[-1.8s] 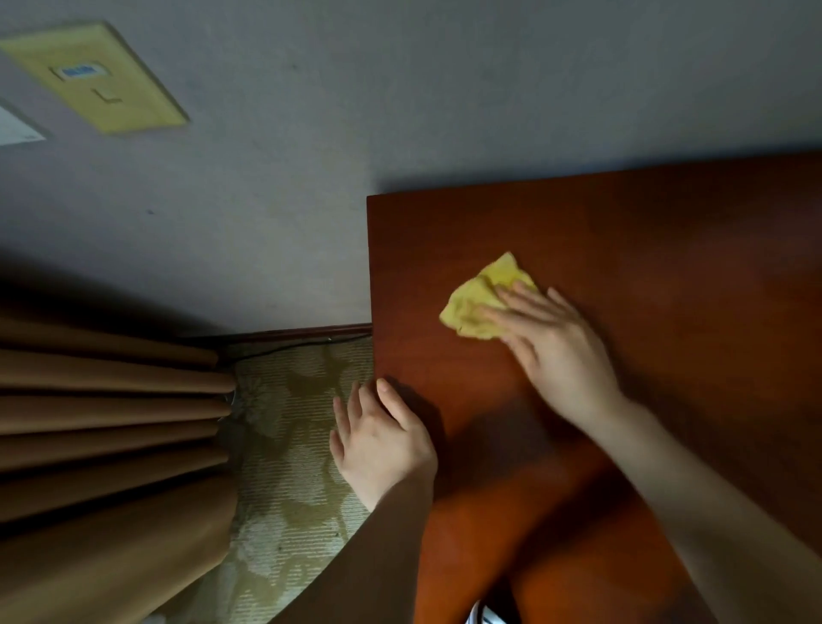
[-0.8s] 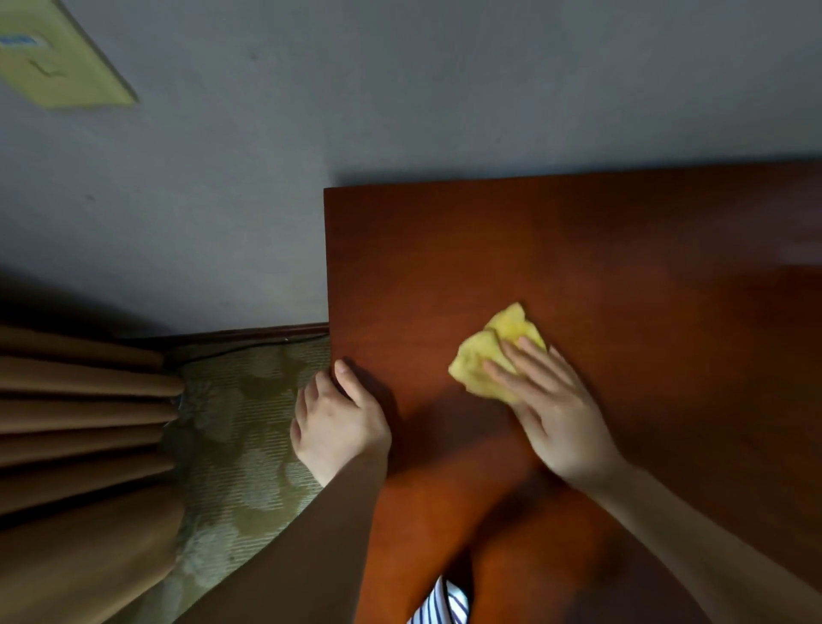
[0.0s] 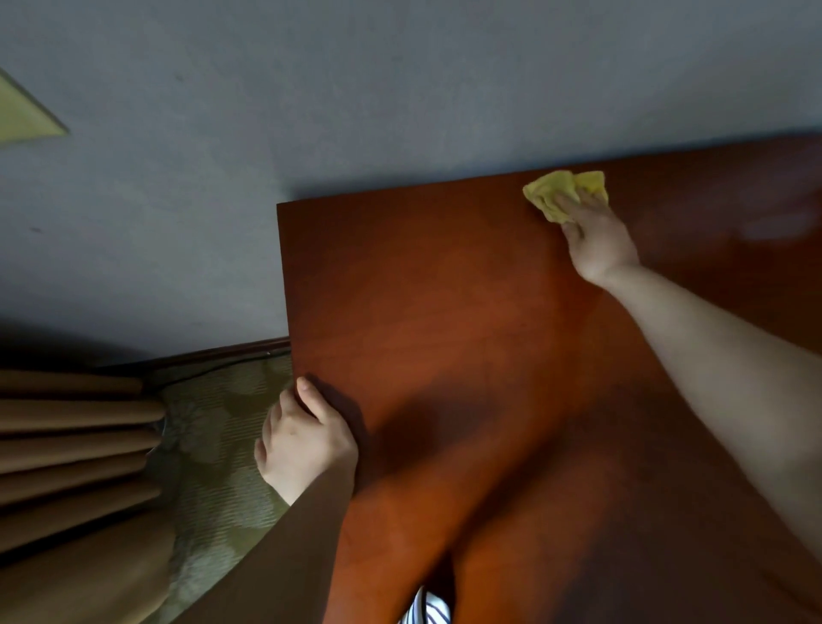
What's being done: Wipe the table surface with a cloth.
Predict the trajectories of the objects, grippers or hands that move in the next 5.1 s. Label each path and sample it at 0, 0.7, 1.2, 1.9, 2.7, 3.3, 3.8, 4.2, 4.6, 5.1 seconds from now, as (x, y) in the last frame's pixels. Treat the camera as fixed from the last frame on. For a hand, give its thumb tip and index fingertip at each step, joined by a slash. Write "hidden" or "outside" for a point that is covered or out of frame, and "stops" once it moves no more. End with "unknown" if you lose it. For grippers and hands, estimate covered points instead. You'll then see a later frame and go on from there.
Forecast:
yellow cloth: (564, 193) (420, 378) (432, 278) (401, 216) (330, 555) outside (715, 565) (528, 594) outside outside
left hand: (297, 384)/(297, 391) (297, 382)/(296, 388) (295, 383)/(300, 391) (296, 383)/(295, 387) outside/(274, 571) outside outside outside outside outside
right hand: (567, 223)/(556, 193) (433, 421)/(413, 397) (452, 312)/(433, 285) (405, 248)/(387, 222) (331, 609)/(310, 559) outside (722, 608)/(702, 557) outside/(507, 598) outside outside

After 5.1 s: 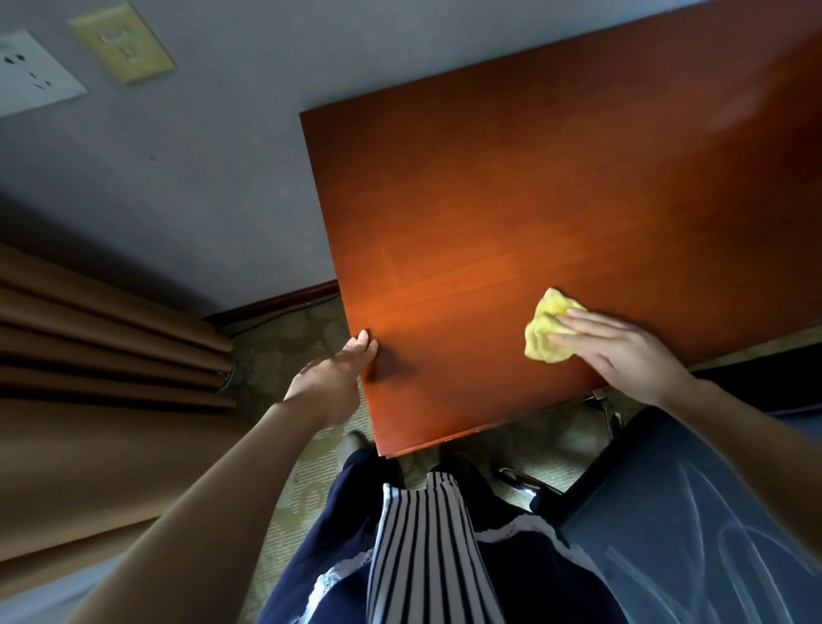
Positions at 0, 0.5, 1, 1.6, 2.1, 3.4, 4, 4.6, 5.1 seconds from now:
yellow cloth: (551, 327) (476, 297) (476, 399) (482, 235) (429, 149) (496, 124) (471, 206) (595, 225) (554, 97)
left hand: (346, 375)/(377, 329) (359, 379)/(376, 334) (387, 355)/(376, 330) (384, 313)/(354, 240) (364, 280)/(341, 216) (462, 293)/(410, 210) (462, 292)/(410, 209) (520, 272)/(484, 188) (524, 270)/(486, 178)
right hand: (583, 353)/(554, 334) (476, 323)/(463, 293) (526, 409)/(469, 407) (506, 251)/(480, 239) (428, 172)/(421, 154) (512, 137)/(495, 128) (491, 219)/(466, 222) (620, 226)/(586, 222) (570, 111)/(550, 102)

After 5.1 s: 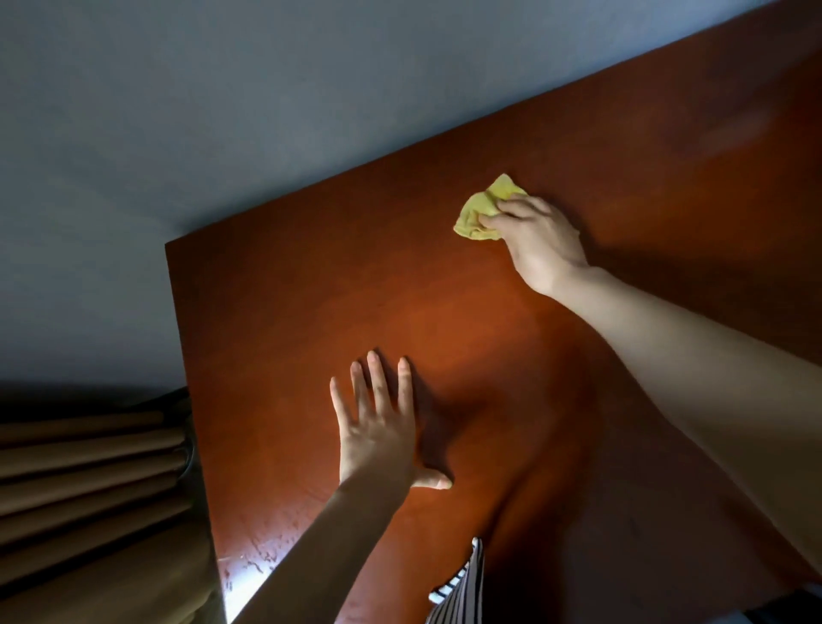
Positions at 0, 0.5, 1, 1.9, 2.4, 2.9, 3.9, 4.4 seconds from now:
yellow cloth: (487, 208) (436, 293) (578, 459) (582, 305) (565, 518) (766, 423) outside outside
left hand: (454, 472)/(394, 353) (451, 472)/(398, 351) (479, 516)/(434, 392) (483, 518)/(434, 389) (480, 515)/(436, 390) (517, 579)/(498, 452) outside/(280, 621) outside
right hand: (509, 228)/(483, 212) (439, 333)/(430, 310) (585, 498)/(573, 475) (565, 327)/(560, 294) (562, 553)/(534, 514) (771, 446)/(758, 403) outside outside

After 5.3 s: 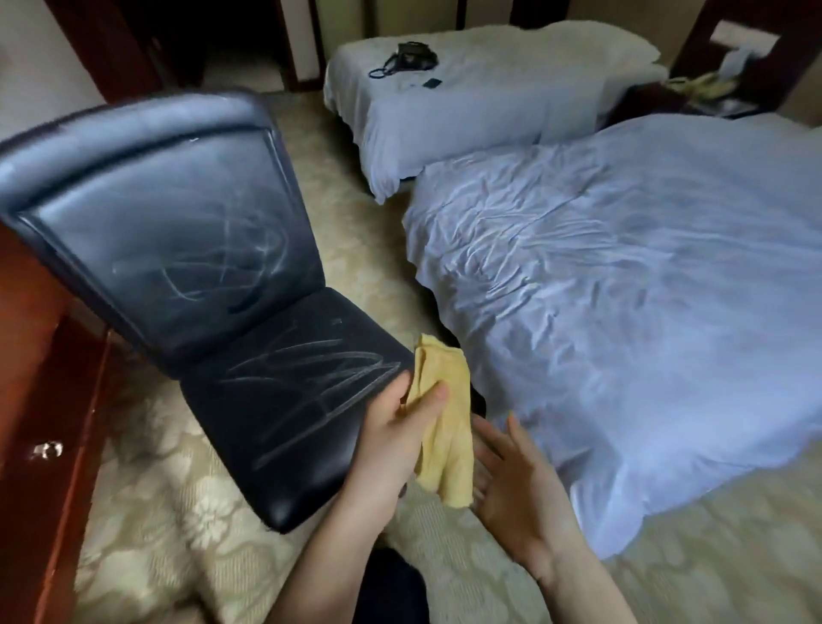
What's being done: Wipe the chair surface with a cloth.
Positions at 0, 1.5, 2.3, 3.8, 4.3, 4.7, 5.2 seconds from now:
yellow cloth: (441, 422) (386, 297) (351, 350) (366, 381) (375, 368) (374, 310) (352, 411)
black leather swivel chair: (295, 386) (295, 386) (315, 386) (328, 367) (334, 376) (337, 382) (343, 365)
left hand: (446, 385)/(455, 370) (343, 426)/(335, 420) (305, 453)/(256, 487) (402, 436)/(345, 467) (402, 431)/(345, 471) (406, 418)/(350, 460) (396, 439)/(339, 468)
right hand: (497, 415)/(457, 417) (382, 281)/(378, 282) (356, 357)/(342, 343) (377, 399)/(366, 392) (387, 375)/(375, 372) (380, 316)/(369, 312) (366, 421)/(353, 422)

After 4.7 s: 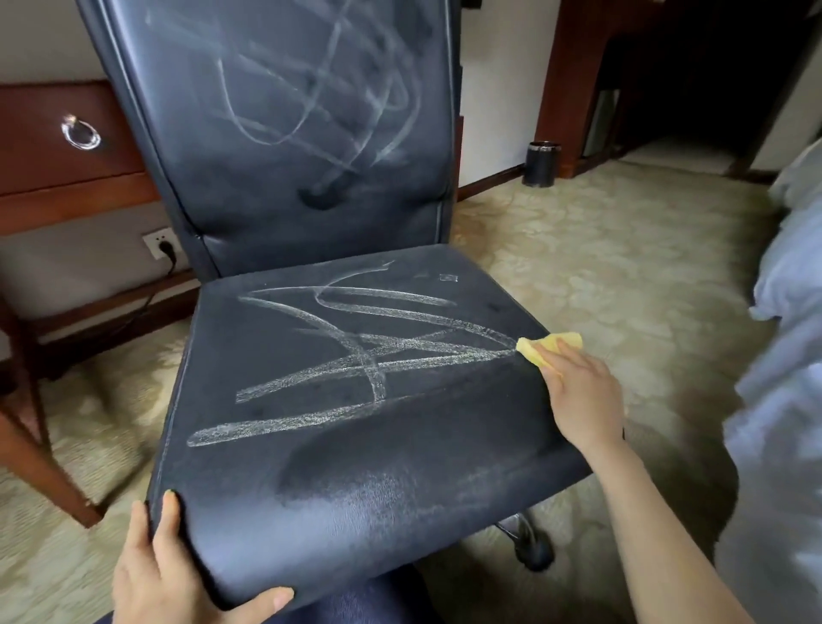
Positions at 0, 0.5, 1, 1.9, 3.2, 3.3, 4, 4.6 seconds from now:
yellow cloth: (548, 347) (295, 425) (294, 509) (171, 471) (303, 423) (259, 420) (139, 549) (450, 526)
black leather swivel chair: (366, 380) (397, 377) (368, 389) (372, 386) (366, 393) (373, 396) (349, 407) (354, 405)
left hand: (306, 576)/(203, 497) (286, 589)/(165, 480) (275, 585)/(151, 479) (261, 592)/(157, 481) (264, 587)/(151, 481) (263, 582)/(149, 485) outside/(38, 612) (198, 562)/(143, 504)
right hand: (549, 366)/(536, 342) (293, 474)/(273, 445) (326, 542)/(279, 531) (180, 505)/(147, 486) (316, 464)/(293, 433) (268, 455)/(244, 429) (148, 605)/(116, 592) (468, 523)/(422, 545)

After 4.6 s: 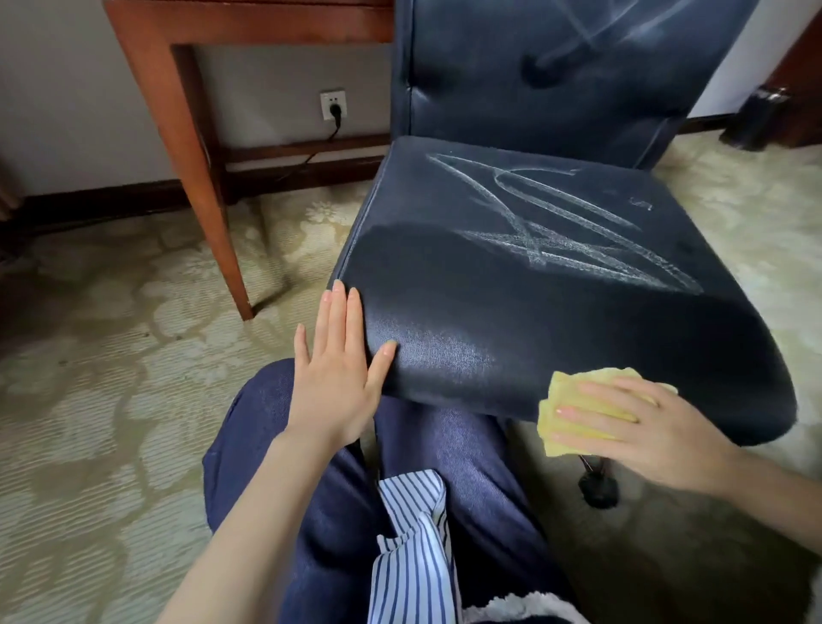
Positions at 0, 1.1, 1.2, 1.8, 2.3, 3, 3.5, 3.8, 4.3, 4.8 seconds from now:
yellow cloth: (584, 410) (405, 371) (461, 387) (610, 413) (412, 368) (655, 470) (580, 388) (515, 321) (509, 326) (678, 284)
black leather swivel chair: (539, 270) (550, 270) (548, 273) (545, 269) (540, 273) (531, 277) (527, 273) (528, 256) (531, 265) (518, 264)
left hand: (385, 341)/(348, 287) (370, 299)/(355, 285) (369, 303)/(353, 283) (417, 338)/(378, 291) (383, 324)/(373, 279) (489, 382)/(466, 318) (477, 376)/(457, 312) (440, 356)/(431, 297) (467, 319)/(459, 270) (532, 322)/(490, 267)
right hand: (604, 415)/(551, 415) (405, 398)/(398, 406) (470, 416)/(465, 433) (608, 433)/(577, 431) (402, 382)/(396, 397) (668, 489)/(629, 484) (599, 408)/(565, 393) (526, 335)/(498, 319) (507, 354)/(489, 323) (674, 297)/(662, 274)

